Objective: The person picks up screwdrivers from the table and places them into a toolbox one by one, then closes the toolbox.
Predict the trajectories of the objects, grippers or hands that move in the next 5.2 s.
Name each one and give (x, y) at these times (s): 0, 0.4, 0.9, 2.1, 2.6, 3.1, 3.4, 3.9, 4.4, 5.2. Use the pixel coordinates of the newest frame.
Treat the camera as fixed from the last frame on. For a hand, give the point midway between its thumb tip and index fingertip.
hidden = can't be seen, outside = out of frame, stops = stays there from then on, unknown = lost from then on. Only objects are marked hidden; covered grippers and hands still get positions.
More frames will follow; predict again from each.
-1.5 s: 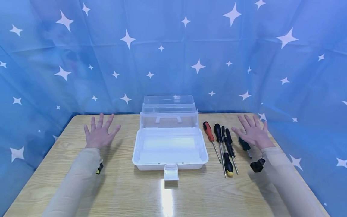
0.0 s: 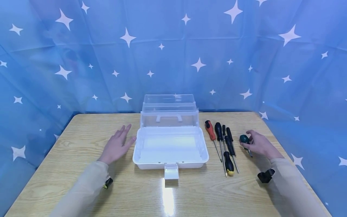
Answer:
stubby green screwdriver: (246, 143) (246, 142) (245, 140) (242, 136) (238, 131) (232, 126) (228, 124) (222, 121) (219, 117) (213, 110)
left hand: (136, 131) (142, 135) (145, 140) (149, 145) unknown
right hand: (248, 138) (249, 140) (247, 140) (245, 135) (240, 130) (234, 125) (230, 123) (224, 120) (222, 116) (215, 110)

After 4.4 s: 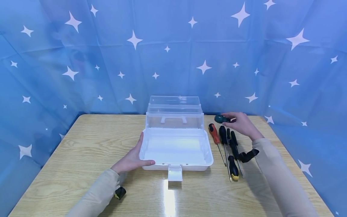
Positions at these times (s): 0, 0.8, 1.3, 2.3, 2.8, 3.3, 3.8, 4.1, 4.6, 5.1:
stubby green screwdriver: (224, 120) (218, 113) (214, 111) (200, 107) (196, 105) (189, 106) (182, 108) (178, 107) (174, 109) (174, 110)
right hand: (227, 119) (220, 113) (216, 110) (202, 107) (198, 104) (192, 106) (184, 108) (180, 108) (176, 109) (176, 109)

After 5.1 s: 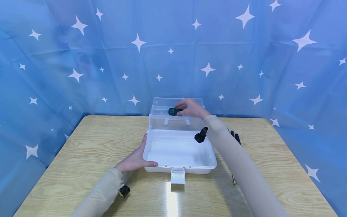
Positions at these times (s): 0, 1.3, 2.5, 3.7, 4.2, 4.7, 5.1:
right hand: (180, 110) (191, 109) (207, 113) (223, 128) (230, 134) (234, 140) (236, 143)

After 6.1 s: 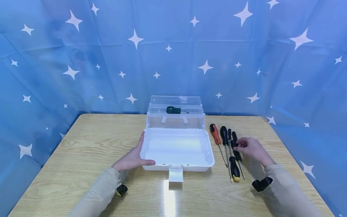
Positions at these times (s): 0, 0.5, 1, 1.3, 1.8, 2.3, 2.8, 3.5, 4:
black screwdriver with contoured handle: (237, 155) (238, 155) (239, 155) (240, 154) (241, 152) (241, 150) (241, 148) (237, 142) (229, 137)
right hand: (239, 146) (239, 148) (239, 148) (239, 148) (239, 145) (239, 144) (238, 141) (234, 135) (226, 132)

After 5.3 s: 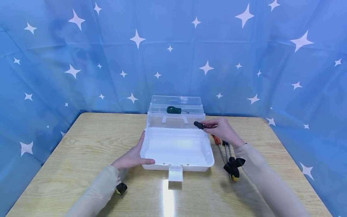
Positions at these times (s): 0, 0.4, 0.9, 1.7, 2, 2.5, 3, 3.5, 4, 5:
black screwdriver with contoured handle: (210, 130) (206, 128) (200, 126) (186, 126) (182, 127) (177, 131) (176, 131) stops
right hand: (207, 126) (203, 125) (197, 123) (182, 124) (176, 126) (171, 129) (170, 131) (168, 130) (173, 127) (205, 125)

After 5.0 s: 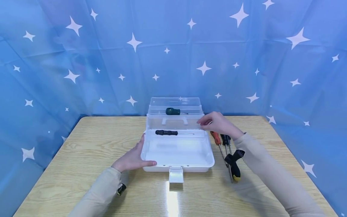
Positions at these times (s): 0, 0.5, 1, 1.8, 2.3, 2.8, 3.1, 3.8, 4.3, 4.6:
right hand: (203, 126) (217, 125) (224, 128) (232, 134) (235, 138) (238, 140) (240, 139) stops

